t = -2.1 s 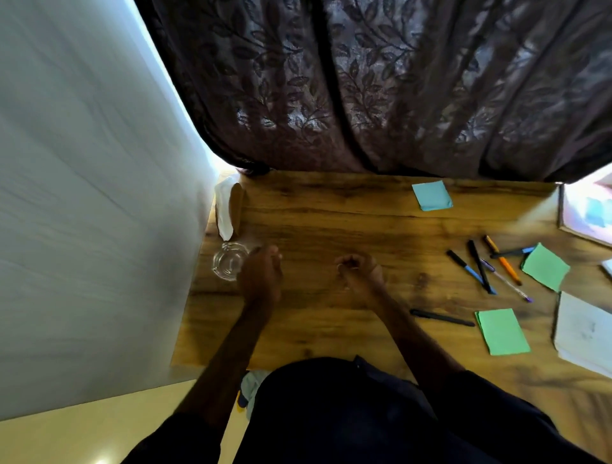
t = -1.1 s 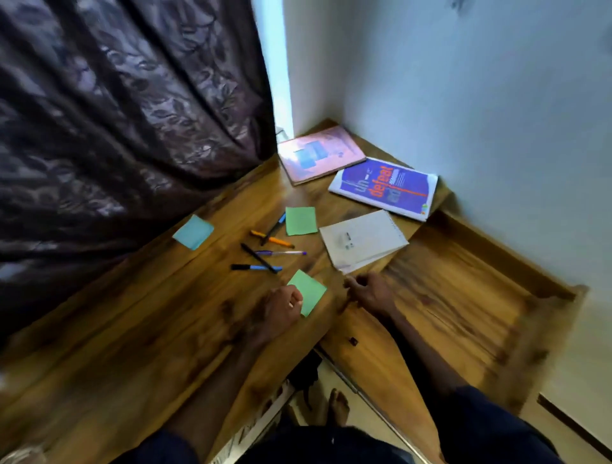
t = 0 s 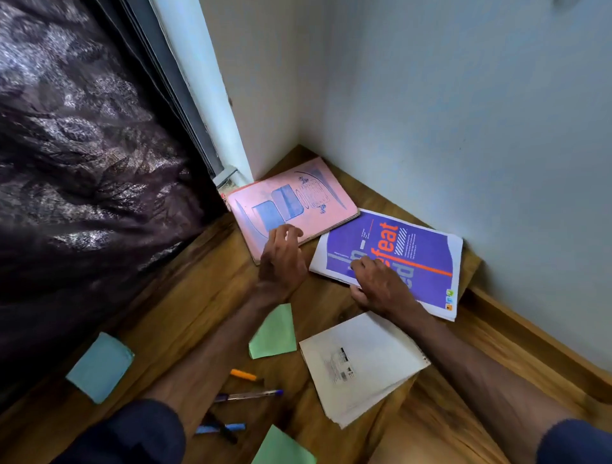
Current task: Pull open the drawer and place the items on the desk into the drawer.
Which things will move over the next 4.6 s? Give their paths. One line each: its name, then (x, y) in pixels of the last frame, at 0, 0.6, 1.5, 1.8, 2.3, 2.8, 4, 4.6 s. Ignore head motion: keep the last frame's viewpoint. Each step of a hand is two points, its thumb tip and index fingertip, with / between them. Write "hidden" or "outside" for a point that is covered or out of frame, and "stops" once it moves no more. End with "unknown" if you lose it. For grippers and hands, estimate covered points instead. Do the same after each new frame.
purple 'undefeated' book: (390, 256) (396, 271) (514, 375) (539, 391) (468, 365) (475, 369) (496, 367) (496, 367)
left hand: (298, 252)/(299, 238) (357, 276)/(357, 271) (488, 389)/(478, 382) (494, 438)/(487, 434) (480, 426)/(472, 417) (467, 416)/(466, 372) (284, 306)/(286, 301) (266, 250)/(236, 251)
right hand: (357, 290)/(361, 276) (368, 293)/(363, 281) (604, 452)/(593, 431) outside (545, 403)/(547, 401) (528, 426)/(558, 418) (356, 308)/(370, 326) (293, 278)/(299, 241)

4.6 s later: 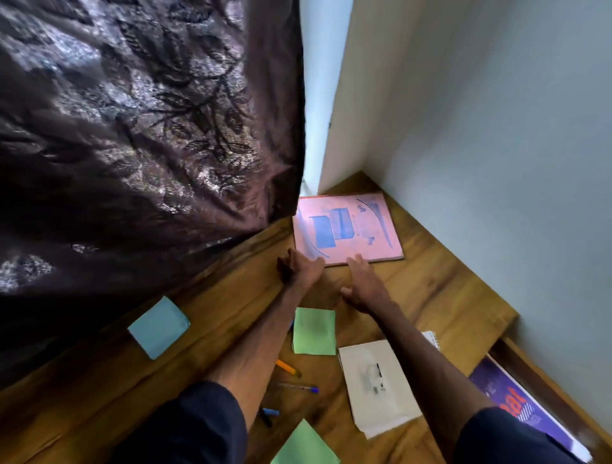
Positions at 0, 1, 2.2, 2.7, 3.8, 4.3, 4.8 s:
pink book: (346, 228) (390, 239) (543, 425) (584, 437) (508, 411) (508, 425) (510, 425)
spiral notepad with black cover: (382, 385) (382, 385) (382, 385) (382, 385) (382, 385) (382, 385) (396, 368)
left hand: (323, 257)/(292, 252) (348, 267)/(347, 259) (588, 424)/(576, 406) outside/(582, 460) outside/(493, 463) outside (445, 439)/(450, 442)
right hand: (342, 288)/(353, 256) (450, 282)/(447, 290) outside outside outside outside (479, 419)/(478, 412)

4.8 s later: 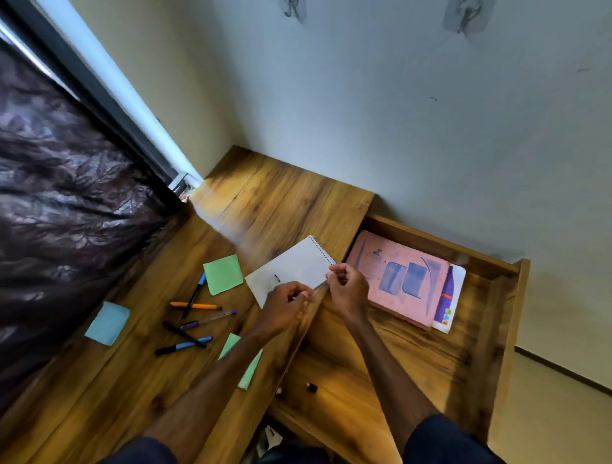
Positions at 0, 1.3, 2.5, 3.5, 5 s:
spiral notepad with black cover: (290, 272) (245, 264) (242, 262) (335, 281) (367, 335)
left hand: (306, 293)/(312, 293) (213, 249)/(231, 257) (177, 271)/(183, 261) (285, 260)/(285, 251) (339, 332)/(342, 331)
right hand: (332, 271)/(331, 267) (237, 286)/(225, 279) (251, 275)/(274, 273) (358, 300)/(367, 289) (392, 354)/(394, 358)

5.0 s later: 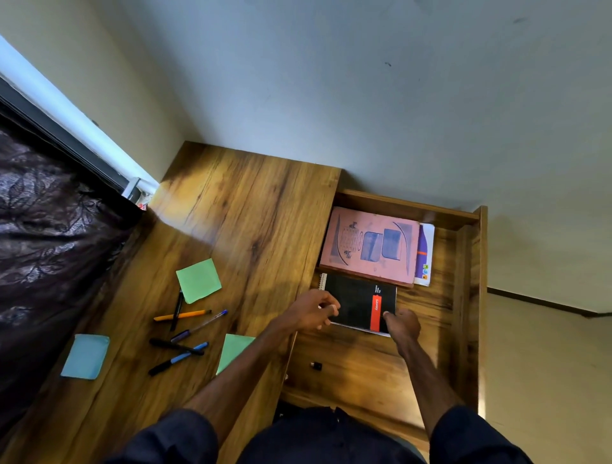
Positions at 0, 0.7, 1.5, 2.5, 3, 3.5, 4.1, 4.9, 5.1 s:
green sticky note pad: (234, 352) (234, 352) (234, 352) (234, 352) (234, 352) (234, 352) (237, 356) (172, 337) (183, 336)
green sticky note pad: (199, 280) (199, 280) (199, 280) (199, 280) (199, 280) (199, 280) (199, 280) (200, 283) (220, 290)
left hand: (335, 306)/(337, 304) (315, 306)/(322, 303) (231, 413)/(240, 406) (183, 387)/(184, 381) (182, 389)/(183, 384) (185, 383)/(184, 380) (201, 366)/(197, 364) (158, 345)/(164, 345) (170, 343)/(175, 344)
right hand: (385, 316)/(387, 319) (349, 320)/(344, 317) (281, 382)/(274, 384) (226, 358)/(224, 356) (223, 363)/(222, 359) (229, 349)/(232, 336) (235, 348)/(241, 333) (205, 290)/(203, 261) (219, 296)/(231, 271)

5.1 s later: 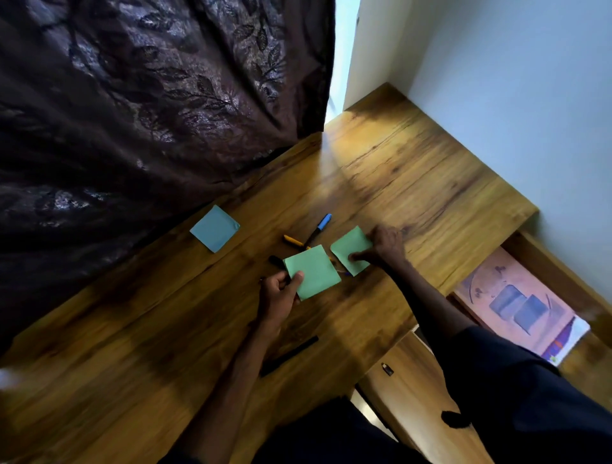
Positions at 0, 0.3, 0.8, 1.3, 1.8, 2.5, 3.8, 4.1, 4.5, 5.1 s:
green sticky note pad: (313, 272) (335, 277) (374, 297) (436, 331) (488, 382) (493, 416) (491, 411) (498, 417) stops
green sticky note pad: (353, 250) (388, 272) (426, 311) (495, 359) (567, 423) (575, 440) (535, 399) (541, 402) (533, 398) (533, 398)
left hand: (302, 272)/(301, 273) (325, 276)/(324, 276) (366, 301)/(361, 295) (427, 335)/(418, 327) (481, 394)/(472, 381) (501, 428)/(477, 414) (479, 450)/(508, 427) (491, 450)/(505, 427) (466, 393)/(475, 380) (292, 293)/(301, 289)
right hand: (350, 254)/(371, 238) (383, 274)/(401, 263) (441, 314)/(440, 306) (517, 367)/(517, 359) (598, 438)/(597, 432) (604, 450)/(604, 445) (498, 417)/(520, 399) (513, 415)/(535, 402) (499, 363)/(496, 349) (342, 286)/(334, 274)

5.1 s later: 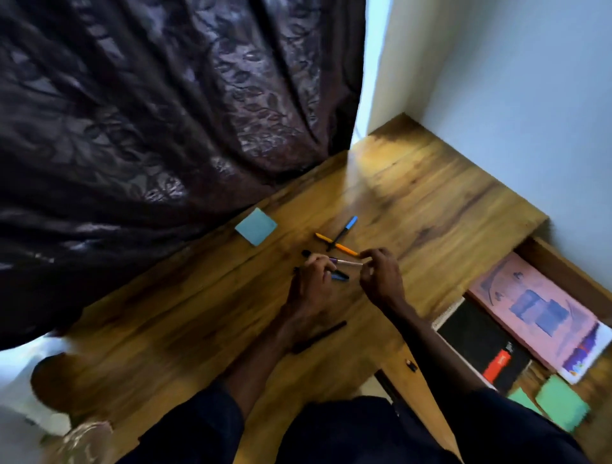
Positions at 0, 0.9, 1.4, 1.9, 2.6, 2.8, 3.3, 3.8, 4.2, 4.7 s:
green sticky note pad: (523, 401) (523, 401) (523, 401) (523, 401) (523, 401) (523, 401) (523, 401) (523, 401) (532, 427) (547, 428)
blue sticky note pad: (255, 226) (265, 234) (272, 257) (337, 263) (547, 348) (553, 398) (511, 454) (497, 447) (514, 459) (523, 460)
left hand: (324, 274)/(332, 272) (254, 241)/(250, 233) (262, 254)/(249, 242) (332, 265)/(329, 266) (509, 343)/(503, 347) (514, 381)/(507, 386) (498, 411)/(491, 408) (520, 439)/(512, 414) (512, 451)/(514, 422) (516, 452)/(523, 422)
right hand: (369, 269)/(361, 258) (312, 255)/(304, 249) (326, 269)/(319, 266) (350, 276)/(350, 273) (577, 371)/(580, 362) (589, 416)/(582, 404) (540, 456)/(539, 447) outside/(507, 442) outside/(507, 450) outside/(521, 450)

